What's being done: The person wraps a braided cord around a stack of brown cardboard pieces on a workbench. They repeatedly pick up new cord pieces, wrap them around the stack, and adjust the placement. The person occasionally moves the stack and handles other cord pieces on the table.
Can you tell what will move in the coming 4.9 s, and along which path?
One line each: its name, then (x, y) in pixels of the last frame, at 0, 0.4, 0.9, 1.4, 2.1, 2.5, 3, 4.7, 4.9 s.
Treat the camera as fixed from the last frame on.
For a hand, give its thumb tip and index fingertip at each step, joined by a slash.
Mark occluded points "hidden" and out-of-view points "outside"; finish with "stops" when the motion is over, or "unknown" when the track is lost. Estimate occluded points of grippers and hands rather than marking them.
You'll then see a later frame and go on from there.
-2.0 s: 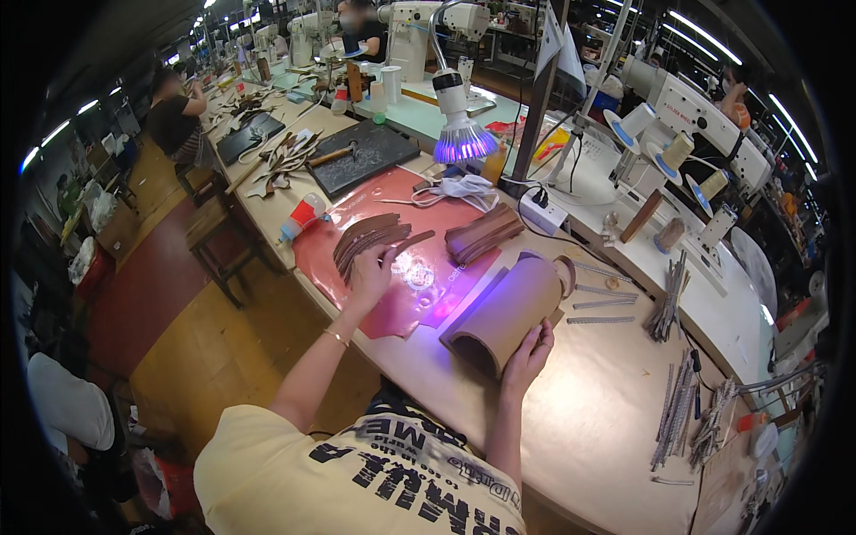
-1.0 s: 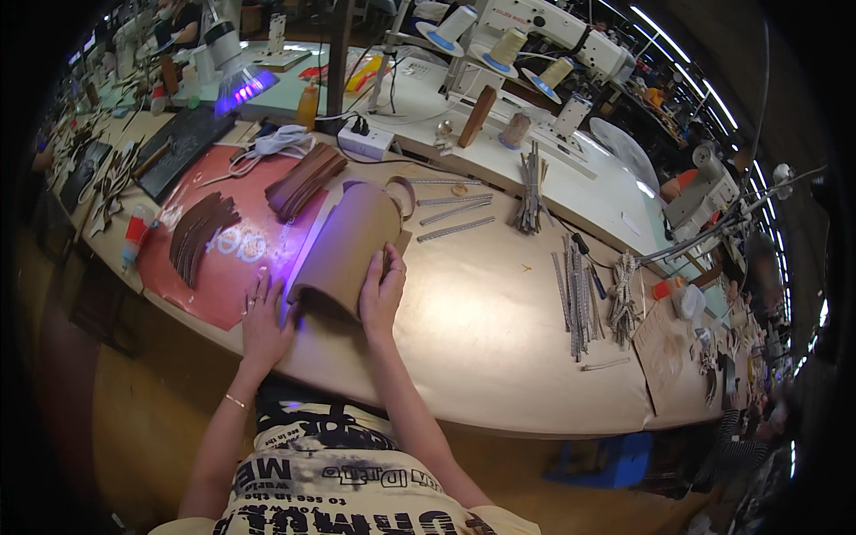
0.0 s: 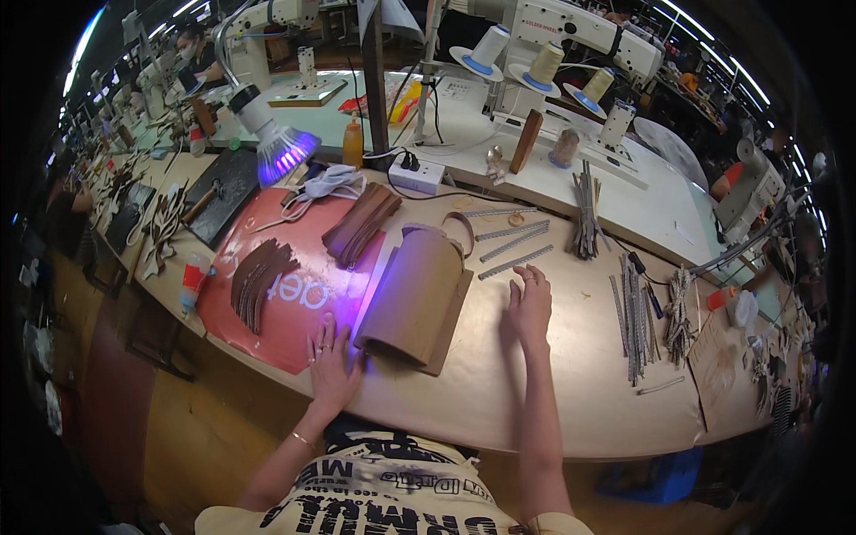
silver braided cord: (515, 261) (514, 277) (523, 291) (517, 296) (517, 300) (520, 305) (515, 295) (416, 259) (479, 311)
brown leather strip: hidden hidden hidden hidden (362, 230) (359, 228) (346, 220) (399, 279) (422, 303)
left hand: (357, 353)/(344, 326) (330, 290)/(328, 277) (398, 207)/(400, 193) (388, 207)/(390, 196) (387, 207)/(384, 198) (388, 207)/(380, 199) (336, 260)/(340, 250) (394, 272)/(392, 264) (401, 299)/(399, 286)
right hand: (509, 286)/(515, 269) (511, 284)/(517, 275) (525, 298)/(527, 298) (517, 305)/(514, 308) (516, 308)/(512, 313) (519, 311)/(516, 316) (515, 305)/(511, 308) (422, 271)/(427, 273) (481, 295)/(477, 296)

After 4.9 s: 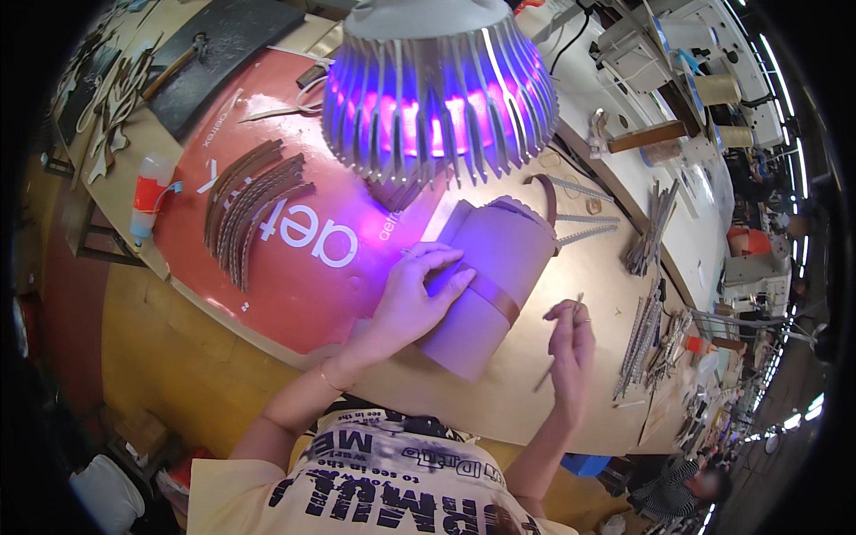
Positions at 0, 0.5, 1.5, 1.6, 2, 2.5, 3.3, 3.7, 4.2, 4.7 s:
silver braided cord: (560, 341) (543, 340) (493, 266) (493, 266) (493, 266) (491, 266) (486, 263) (485, 262) (488, 264) (492, 266)
brown leather strip: (487, 290) (493, 290) (476, 267) (477, 267) (475, 267) (474, 267) (478, 263) (477, 264) (485, 267) (490, 267)
left hand: (462, 276)/(460, 254) (469, 262)/(459, 248) (464, 254)/(456, 219) (464, 254)/(456, 219) (461, 254)/(453, 223) (461, 252)/(449, 217) (460, 243)/(450, 235) (462, 245)/(450, 236) (467, 250)/(444, 247) (456, 273)/(475, 241)
right hand: (559, 310)/(551, 305) (519, 325)/(532, 321) (489, 267)/(490, 262) (488, 265)/(491, 259) (488, 266)/(491, 260) (485, 267)/(490, 261) (497, 270)/(513, 252) (501, 269)/(519, 254) stops

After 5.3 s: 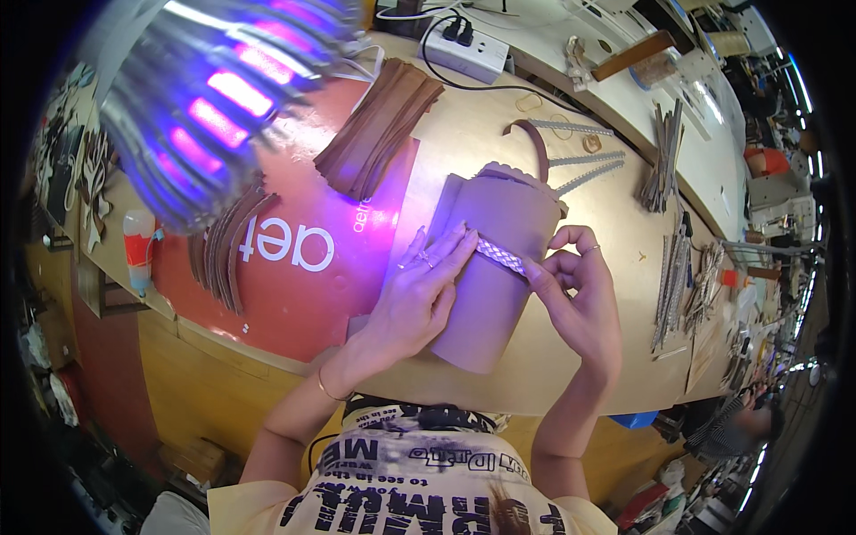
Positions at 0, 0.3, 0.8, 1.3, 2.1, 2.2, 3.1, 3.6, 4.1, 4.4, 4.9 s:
silver braided cord: (502, 257) (496, 258) (486, 251) (489, 263) (494, 266) (494, 266) (490, 265) (483, 267) (478, 267) (472, 267) (464, 251)
brown leather strip: (502, 254) (496, 254) (486, 248) (489, 262) (493, 260) (493, 261) (489, 259) (483, 262) (480, 261) (472, 261) (466, 246)
left hand: (443, 278)/(474, 232) (442, 280)/(471, 231) (430, 270)/(464, 220) (478, 317)/(487, 254) (494, 351)/(500, 279) (494, 353)/(501, 278) (496, 354)/(503, 276) (495, 360)/(500, 278) (487, 363)/(493, 277) (488, 363)/(484, 275) (484, 353)/(488, 269)
right hand: (529, 264)/(550, 249) (526, 267)/(547, 260) (513, 266)/(538, 289) (517, 267)/(528, 275) (533, 263)/(543, 280) (534, 262)/(545, 280) (536, 270)/(544, 284) (524, 270)/(530, 283) (535, 263)/(524, 283) (527, 259)/(516, 275) (514, 248)/(521, 275)

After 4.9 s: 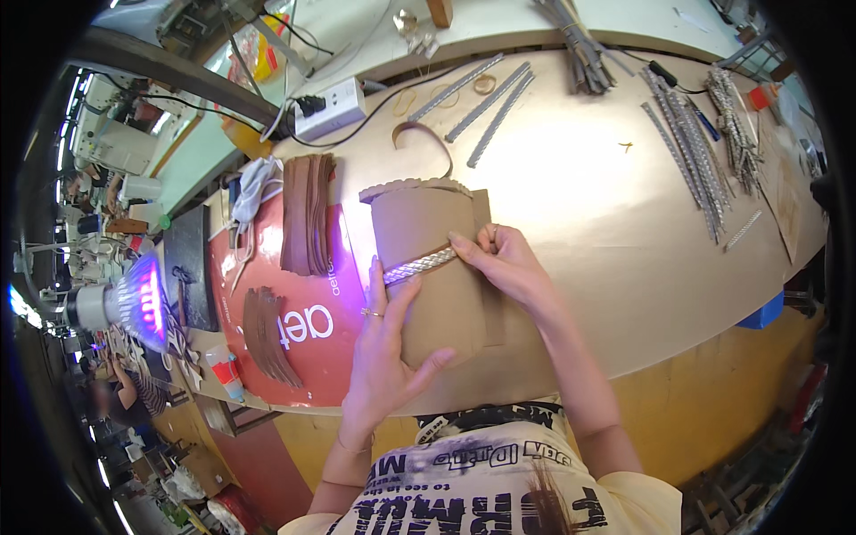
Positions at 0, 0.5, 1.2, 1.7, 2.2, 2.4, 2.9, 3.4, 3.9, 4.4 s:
silver braided cord: (421, 265) (421, 231) (421, 273) (427, 272) (427, 257) (333, 271) (289, 341) stops
brown leather strip: (420, 259) (421, 231) (420, 274) (425, 270) (428, 260) (333, 273) (289, 342) stops
brown leather strip: hidden hidden hidden hidden hidden hidden hidden hidden (311, 221) (338, 236)
left hand: (456, 350)/(413, 277) (434, 315)/(405, 262) (447, 326)/(407, 264) (432, 333)/(390, 262) (407, 281)/(396, 266) (322, 321)/(330, 315) (281, 277)/(274, 271) (317, 161)/(317, 149) (314, 167)/(312, 163) (330, 391)/(321, 384)
right hand: (450, 239)/(486, 254) (491, 191)/(478, 225) (464, 281)/(467, 233) (459, 312)/(481, 244) (521, 262)/(521, 227) (554, 236)/(541, 220) (526, 240)/(522, 224) (563, 261)/(563, 248) (540, 253)/(541, 238) (466, 345)/(453, 263)

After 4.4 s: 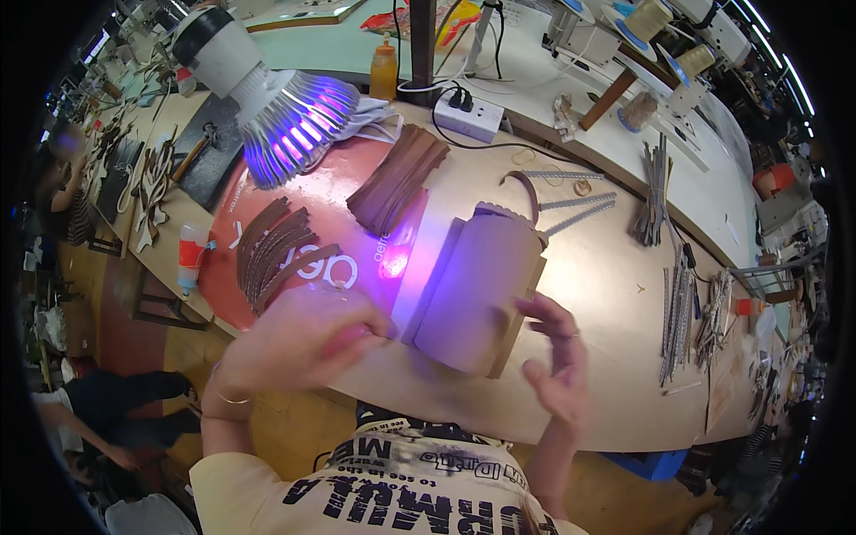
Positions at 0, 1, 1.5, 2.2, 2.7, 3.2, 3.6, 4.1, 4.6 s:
silver braided cord: (579, 217) (578, 218) (644, 226) (472, 277) (422, 300) (421, 291) (424, 295) (516, 286) (426, 286)
brown leather strip: (421, 216) (477, 295) stops
left hand: (373, 343)/(369, 332) (417, 270)/(425, 266) outside (400, 222)/(433, 218) (386, 223)/(407, 208) (380, 209)/(408, 200) (392, 215)/(404, 199) (413, 240)/(419, 217) (408, 233)/(426, 221)
right hand: (513, 359)/(535, 297) (567, 235)/(555, 218) (639, 235)/(650, 220) (501, 327)/(513, 321) (455, 367)/(449, 357) (443, 348)/(435, 341) (450, 349)/(444, 347) (519, 275)/(503, 282) (413, 264)/(413, 276)

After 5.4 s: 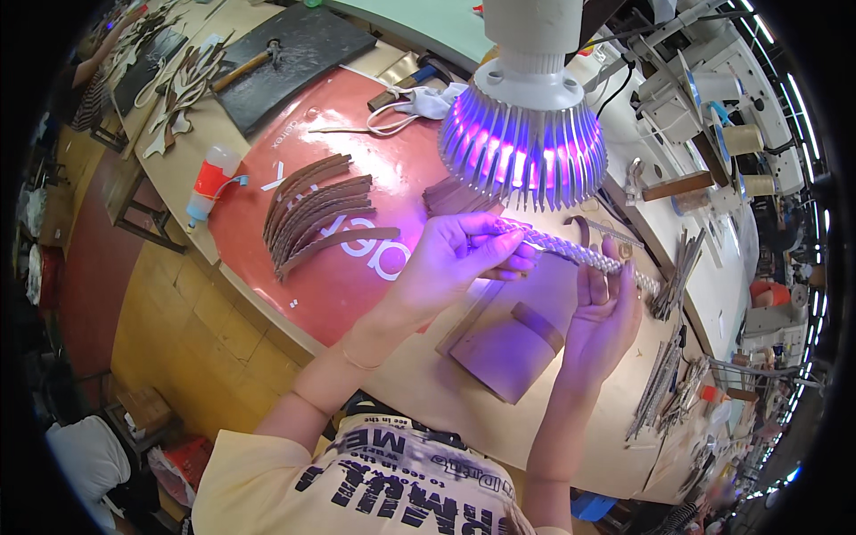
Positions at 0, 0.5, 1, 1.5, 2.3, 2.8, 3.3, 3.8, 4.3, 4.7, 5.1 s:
silver braided cord: (575, 253) (571, 312) (549, 320) (540, 321) (538, 320) (536, 321) (534, 317) (532, 318) (532, 320) (541, 321) (544, 330)
left hand: (514, 238)/(526, 232) (549, 304)/(558, 295) (511, 314)/(517, 304) (518, 321)/(527, 312) (514, 321)/(526, 313) (512, 307)/(520, 308) (516, 302)/(516, 309) (516, 302)/(517, 309) (512, 308)/(510, 301) (525, 361)/(534, 317) (519, 361)/(530, 313)
right hand: (631, 266)/(622, 249) (577, 328)/(583, 322) (554, 320)/(551, 327) (546, 317)/(545, 325) (543, 317)/(544, 325) (540, 318)/(543, 325) (547, 319)/(559, 310) (546, 323)/(569, 310) (546, 324)/(572, 311) (543, 318)/(568, 306) (559, 342)/(561, 350)

